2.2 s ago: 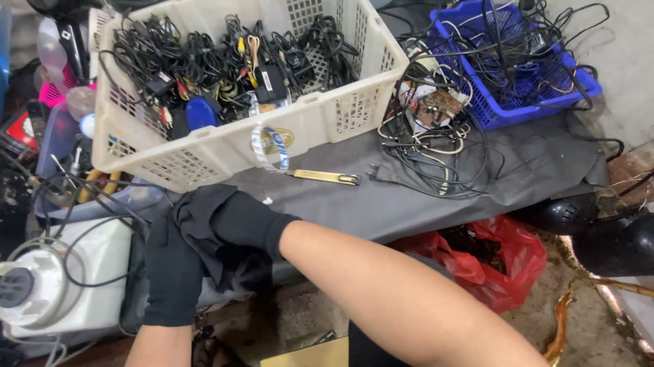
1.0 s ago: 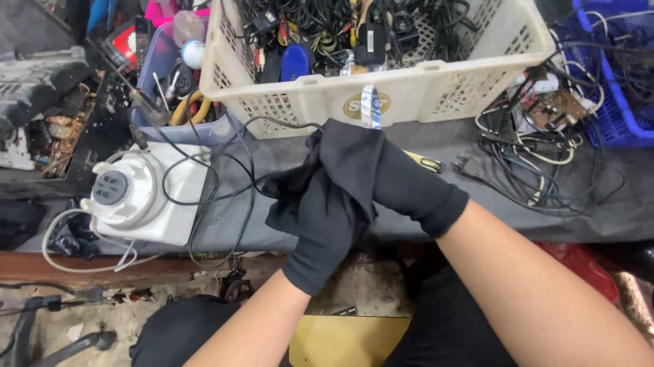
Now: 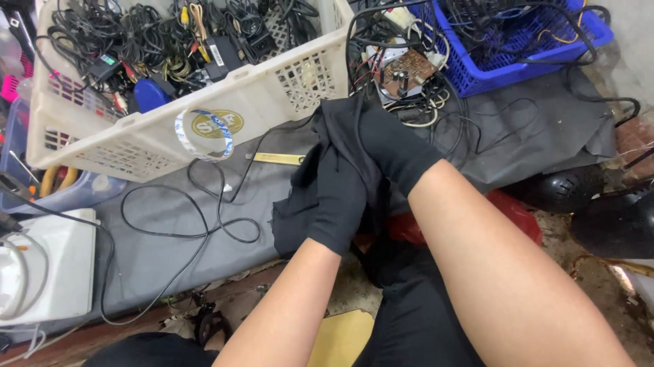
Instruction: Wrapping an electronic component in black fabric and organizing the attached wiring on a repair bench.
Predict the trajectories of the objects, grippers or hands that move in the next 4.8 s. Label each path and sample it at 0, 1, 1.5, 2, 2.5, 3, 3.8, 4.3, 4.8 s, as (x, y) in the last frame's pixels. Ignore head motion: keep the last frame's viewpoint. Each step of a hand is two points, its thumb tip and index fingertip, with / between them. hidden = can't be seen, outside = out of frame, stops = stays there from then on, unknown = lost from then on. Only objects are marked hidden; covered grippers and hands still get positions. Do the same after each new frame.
black cloth: (332, 143) (330, 149) (257, 208) (154, 238) (109, 255) (76, 227) (59, 267) (92, 241) (115, 243)
thin black cable: (215, 219) (212, 223) (181, 213) (71, 242) (33, 233) (69, 268) outside (94, 274) (105, 293)
left hand: (337, 152)/(349, 150) (324, 153)/(338, 150) (241, 204)/(247, 199) (103, 245)/(126, 249) (100, 257)/(93, 248) (48, 327)/(61, 334) (77, 278)/(99, 279) (110, 314)/(118, 328) (67, 292)/(84, 298)
right hand: (318, 141)/(307, 140) (313, 122)/(317, 141) (238, 171)/(251, 175) (150, 221)/(152, 202) (60, 249)/(53, 219) (36, 213)/(62, 209) (30, 272)/(39, 256) (64, 217)/(59, 206) (74, 203)/(98, 206)

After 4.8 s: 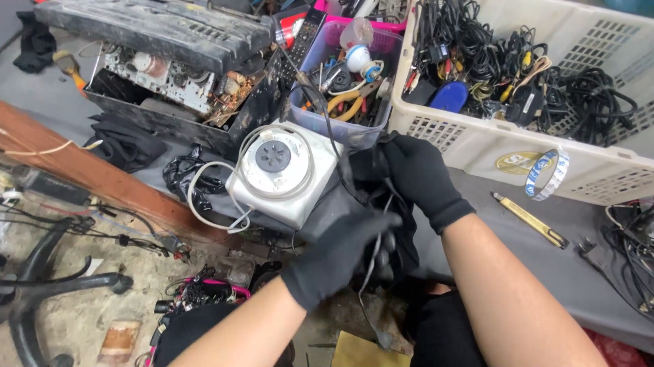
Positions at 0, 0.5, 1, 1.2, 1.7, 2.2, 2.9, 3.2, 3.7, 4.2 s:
black cloth: (383, 194) (391, 183) (399, 176) (386, 177) (368, 191) (378, 181) (361, 181) (377, 190) (354, 175) (373, 193)
thin black cable: (380, 234) (318, 173) (417, 216) (414, 218) (332, 165) (407, 208) (341, 160) (404, 222) (329, 168) (405, 229)
left hand: (386, 221)/(394, 235) (399, 190)/(391, 224) (429, 263)/(399, 287) (427, 274)/(386, 291) (373, 190)/(369, 225) (414, 250)/(388, 274) (392, 216)/(375, 241) (415, 255)/(386, 278) (375, 210)/(366, 218) (417, 266)/(386, 285)
right hand: (390, 145)/(390, 156) (376, 155)/(372, 137) (413, 124)/(400, 127) (412, 123)/(399, 126) (357, 181)/(358, 171) (401, 124)/(389, 123) (374, 146)/(376, 157) (379, 149)/(383, 138) (359, 144)/(354, 162) (394, 138)/(379, 142)

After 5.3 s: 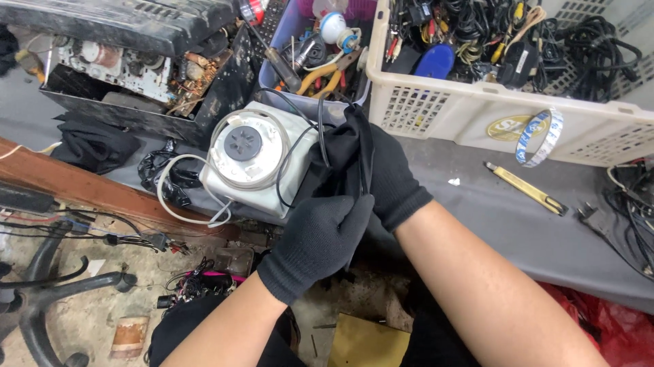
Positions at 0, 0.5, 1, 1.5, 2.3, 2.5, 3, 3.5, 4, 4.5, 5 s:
black cloth: (342, 163) (349, 174) (356, 158) (354, 157) (370, 179) (369, 185) (347, 158) (350, 166) (378, 184) (343, 170) (357, 178)
thin black cable: (321, 143) (329, 174) (377, 183) (361, 197) (409, 218) (408, 215) (354, 163) (327, 162) (421, 228) (315, 132) (340, 122)
left hand: (371, 201)/(340, 235) (344, 194)/(334, 200) (381, 217)/(384, 214) (360, 217)/(342, 236) (414, 279)/(368, 296) (409, 279)/(378, 291) (366, 198)/(374, 222) (370, 187)/(361, 221) (437, 283)/(408, 303) (356, 193)/(362, 207) (394, 229)/(380, 225)
right hand: (344, 137)/(348, 114) (336, 129)/(354, 112) (377, 106)/(369, 109) (371, 111)/(358, 121) (382, 134)/(388, 127) (387, 125)/(389, 130) (346, 124)/(351, 133) (348, 143)/(345, 130) (390, 108)/(382, 99) (348, 122)/(347, 130) (368, 116)/(358, 124)

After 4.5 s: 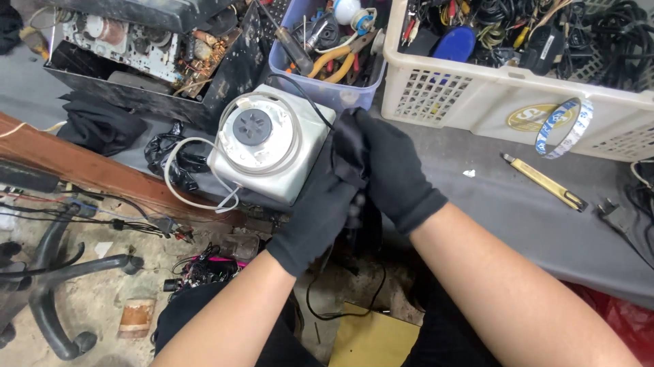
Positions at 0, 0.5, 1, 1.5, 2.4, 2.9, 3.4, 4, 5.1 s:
black cloth: (350, 158) (365, 167) (370, 174) (342, 158) (363, 174) (345, 157) (350, 147) (364, 178) (346, 168)
thin black cable: (322, 117) (349, 107) (422, 206) (317, 112) (324, 132) (335, 127) (351, 119) (400, 204) (371, 178)
left hand: (365, 182)/(370, 197) (405, 220)/(389, 216) (440, 258)/(410, 269) (375, 178)/(367, 198) (348, 169)/(356, 181) (334, 145)/(334, 177) (365, 164)/(354, 209) (412, 228)/(395, 257) (379, 200)/(389, 215)
right hand: (358, 107)/(355, 116) (379, 101)/(367, 110) (383, 117)/(385, 101) (353, 118)/(349, 123) (354, 123)/(341, 117) (342, 152)/(329, 136) (365, 123)/(352, 123) (380, 100)/(370, 115) (355, 119)/(350, 125)

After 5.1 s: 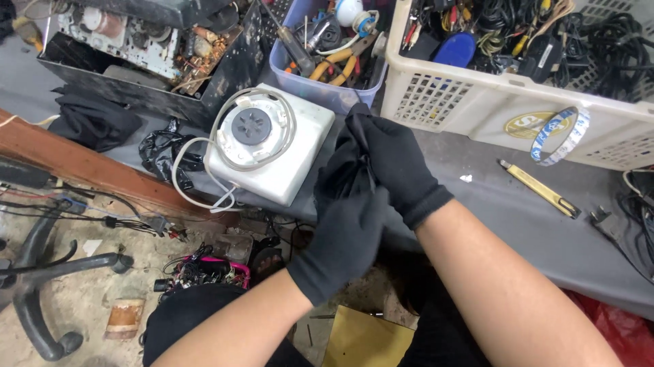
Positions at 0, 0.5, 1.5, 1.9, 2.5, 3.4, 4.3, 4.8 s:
black cloth: (345, 168) (360, 182) (359, 144) (363, 129) (384, 149) (387, 190) (416, 174) (400, 186)
thin black cable: (371, 178) (406, 209) (380, 149) (388, 116) (327, 106) (328, 111) (369, 150) (344, 122)
left hand: (379, 200)/(388, 216) (428, 260)/(410, 285) (411, 195)/(405, 211) (382, 152)/(383, 158) (353, 121)/(362, 139) (350, 122)/(347, 128) (392, 149)/(376, 162) (368, 123)/(363, 123)
right hand: (356, 119)/(350, 125) (382, 97)/(369, 113) (387, 111)/(374, 118) (414, 88)/(370, 94) (412, 92)/(391, 90) (395, 127)/(390, 125) (440, 89)/(405, 108) (393, 176)/(382, 180)

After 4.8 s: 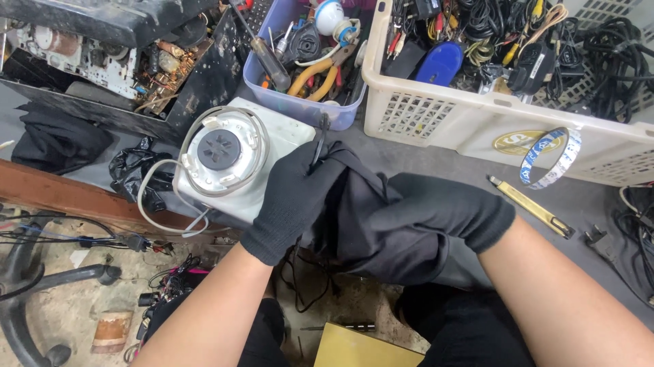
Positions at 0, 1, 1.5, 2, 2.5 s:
black cloth: (378, 219) (385, 196) (372, 215) (395, 210) (370, 193)
thin black cable: (319, 148) (385, 178) (352, 165) (364, 177) (308, 293)
left hand: (344, 149)/(340, 148) (367, 213)/(373, 208) (361, 190)/(358, 188) (364, 188)/(358, 184) (346, 210)/(351, 222)
right hand: (369, 209)/(360, 211) (383, 128)/(372, 134) (349, 151)/(347, 163) (409, 156)/(398, 150) (385, 220)/(374, 205)

